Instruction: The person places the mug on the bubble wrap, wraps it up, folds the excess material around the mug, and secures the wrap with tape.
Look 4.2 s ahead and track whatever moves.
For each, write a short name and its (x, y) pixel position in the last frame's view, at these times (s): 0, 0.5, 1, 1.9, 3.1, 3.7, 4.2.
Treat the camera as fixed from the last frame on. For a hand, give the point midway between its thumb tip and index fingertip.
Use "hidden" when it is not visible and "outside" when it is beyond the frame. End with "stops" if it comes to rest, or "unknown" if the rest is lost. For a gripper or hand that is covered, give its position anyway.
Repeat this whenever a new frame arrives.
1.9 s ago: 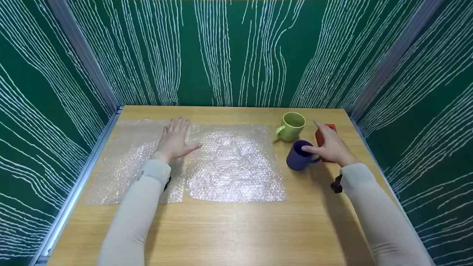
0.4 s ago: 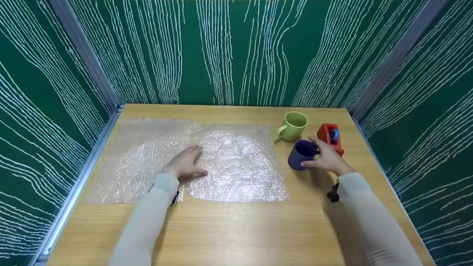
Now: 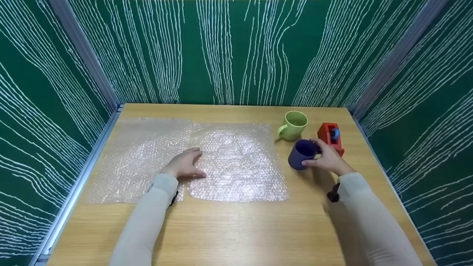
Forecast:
dark blue mug: (302, 154) (302, 155) (302, 155) (293, 148) (266, 141) (256, 138) (246, 136)
right hand: (315, 149) (314, 149) (312, 150) (305, 142) (278, 136) (267, 133) (256, 132)

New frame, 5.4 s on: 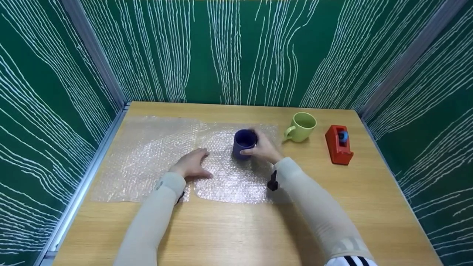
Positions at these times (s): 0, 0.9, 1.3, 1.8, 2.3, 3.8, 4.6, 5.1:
left hand: (221, 163) (221, 160) (218, 151) (219, 144) (215, 137) (237, 124) (248, 135) (249, 143)
right hand: (253, 141) (253, 143) (253, 143) (254, 145) (255, 146) (255, 146) (260, 125) (262, 137)

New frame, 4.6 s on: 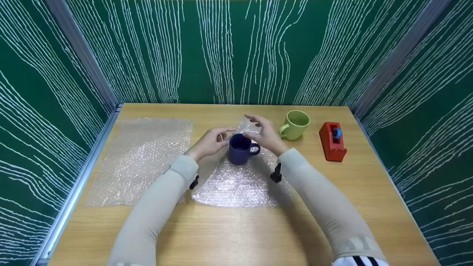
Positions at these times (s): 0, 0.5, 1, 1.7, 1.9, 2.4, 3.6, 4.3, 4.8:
right hand: (253, 124) (256, 136) (258, 148) (256, 153) (256, 152) (264, 147) (279, 182) (289, 195) (289, 191)

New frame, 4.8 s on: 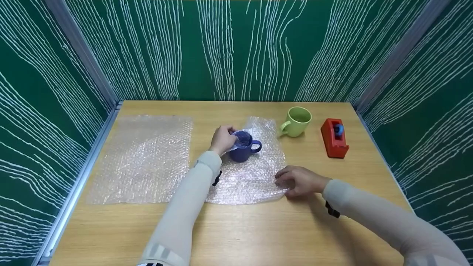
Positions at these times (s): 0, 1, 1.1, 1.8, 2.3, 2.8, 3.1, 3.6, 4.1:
clear bubble wrap sheet: (242, 163) (241, 162) (241, 162) (239, 159) (238, 156) stops
left hand: (245, 135) (245, 135) (245, 135) (246, 135) (249, 135) (245, 128) (242, 124) (241, 131) (240, 133)
right hand: (291, 188) (283, 157) (281, 154) (273, 142) (265, 133) (255, 127) (251, 125) (248, 124) (251, 128)

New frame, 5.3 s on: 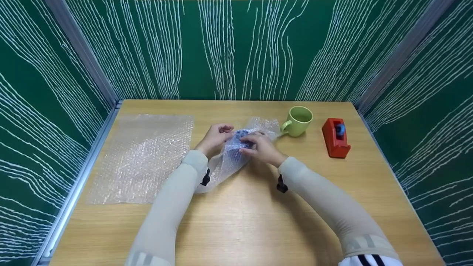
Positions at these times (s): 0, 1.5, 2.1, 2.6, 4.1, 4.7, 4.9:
left hand: (244, 131) (246, 137) (248, 135) (248, 136) (248, 139) stops
right hand: (249, 144) (260, 137) (267, 137) (263, 136) (257, 138) stops

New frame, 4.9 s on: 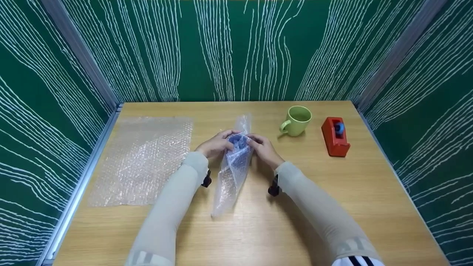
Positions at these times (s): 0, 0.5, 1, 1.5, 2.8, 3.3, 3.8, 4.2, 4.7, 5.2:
left hand: (247, 140) (248, 141) (248, 141) (249, 141) (244, 130) (246, 134) stops

